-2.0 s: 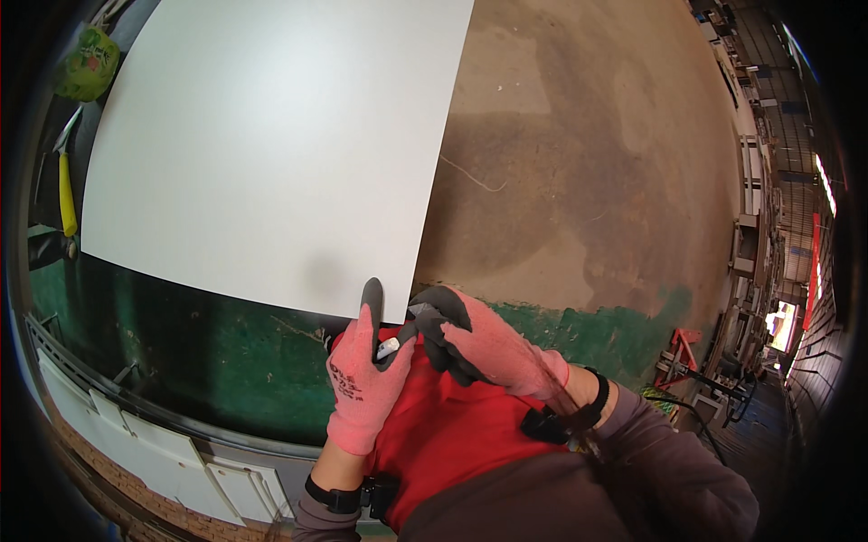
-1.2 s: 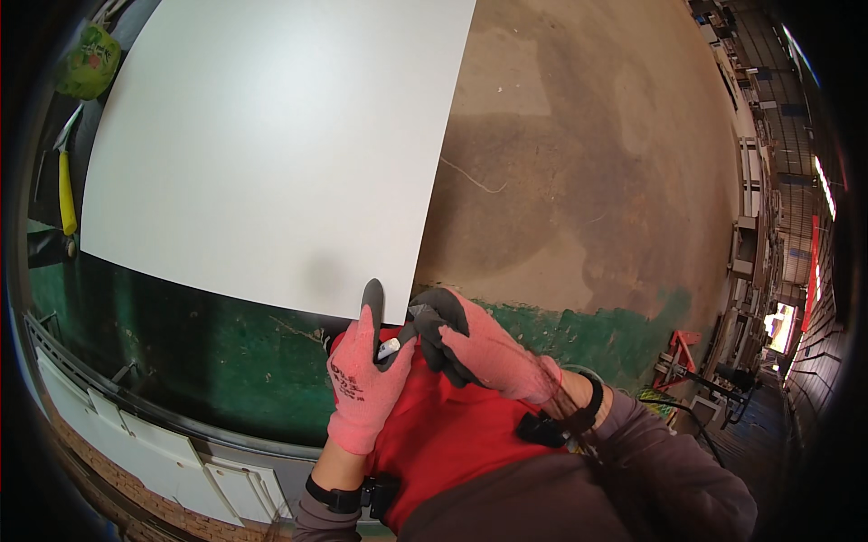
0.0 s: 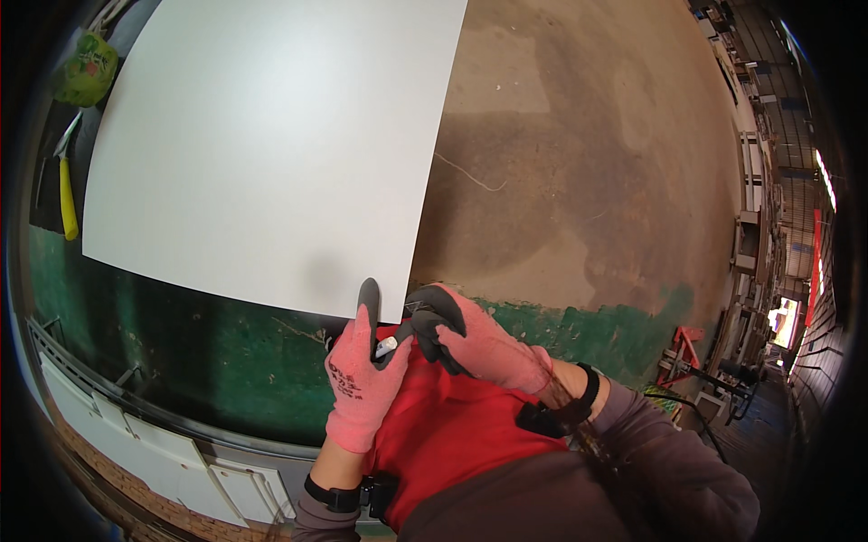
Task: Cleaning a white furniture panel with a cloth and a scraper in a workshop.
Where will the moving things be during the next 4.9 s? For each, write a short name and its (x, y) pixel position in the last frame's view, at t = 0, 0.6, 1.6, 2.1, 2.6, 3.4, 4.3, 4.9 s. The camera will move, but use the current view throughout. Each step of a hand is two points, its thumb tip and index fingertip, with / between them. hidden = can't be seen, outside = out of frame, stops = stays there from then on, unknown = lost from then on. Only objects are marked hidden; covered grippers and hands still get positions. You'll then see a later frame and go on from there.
white furniture panel: (278, 145) (277, 143) (278, 143) (278, 141) (279, 140) (280, 140) (291, 43) (291, 43)
small white stick: (385, 347) (385, 346) (386, 345) (386, 344) (386, 345) (385, 344) (367, 385) (195, 312)
left hand: (405, 341)/(365, 301) (405, 338)/(366, 302) (405, 339)/(366, 300) (404, 338)/(367, 299) (403, 337)/(366, 299) (404, 335)/(364, 298) (393, 397)/(375, 354) (207, 307)/(197, 269)
right hand: (439, 328)/(413, 306) (432, 328)/(418, 302) (436, 326)/(417, 326) (431, 316)/(422, 329) (428, 335)/(421, 301) (427, 324)/(422, 294) (413, 333)/(370, 305) (202, 282)/(195, 236)

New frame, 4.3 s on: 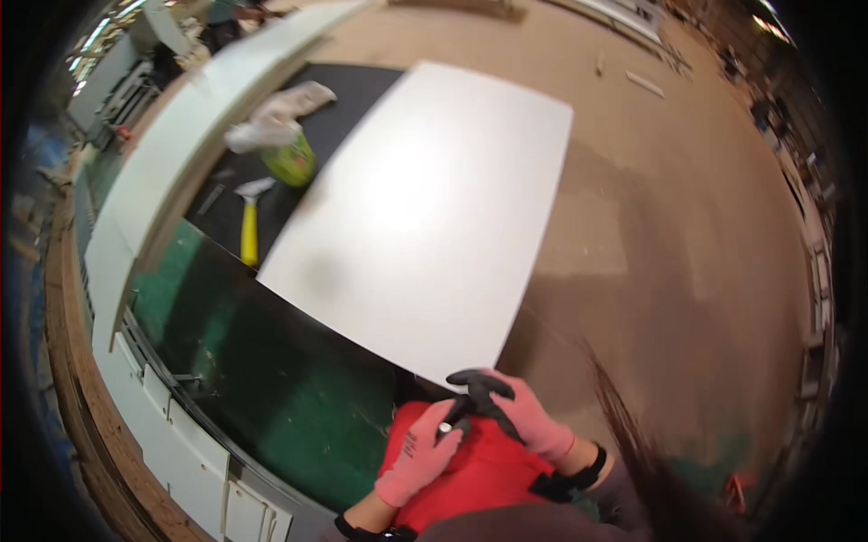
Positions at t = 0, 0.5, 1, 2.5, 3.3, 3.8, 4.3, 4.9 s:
white furniture panel: (431, 210) (431, 210) (449, 204) (444, 217) (458, 206) (395, 110) (194, 248) (199, 244)
small metal scraper blade: hidden hidden (230, 223) (232, 188) stops
small white stick: (445, 427) (362, 353) (219, 217) (213, 191) (213, 191) (213, 191) hidden hidden
left hand: (457, 439)/(454, 412) (373, 352)/(373, 332) (225, 212)/(218, 214) (301, 321)/(288, 313) (307, 316)/(318, 325) (238, 360)/(255, 368) (148, 413)/(155, 408) (118, 369)/(128, 361)
right hand: (484, 392)/(464, 378) (392, 336)/(382, 315) (475, 272)/(486, 250) (557, 270)/(547, 283) (566, 237)/(549, 238) (575, 250)/(566, 237) (229, 255)/(233, 258) (210, 228)/(215, 254)

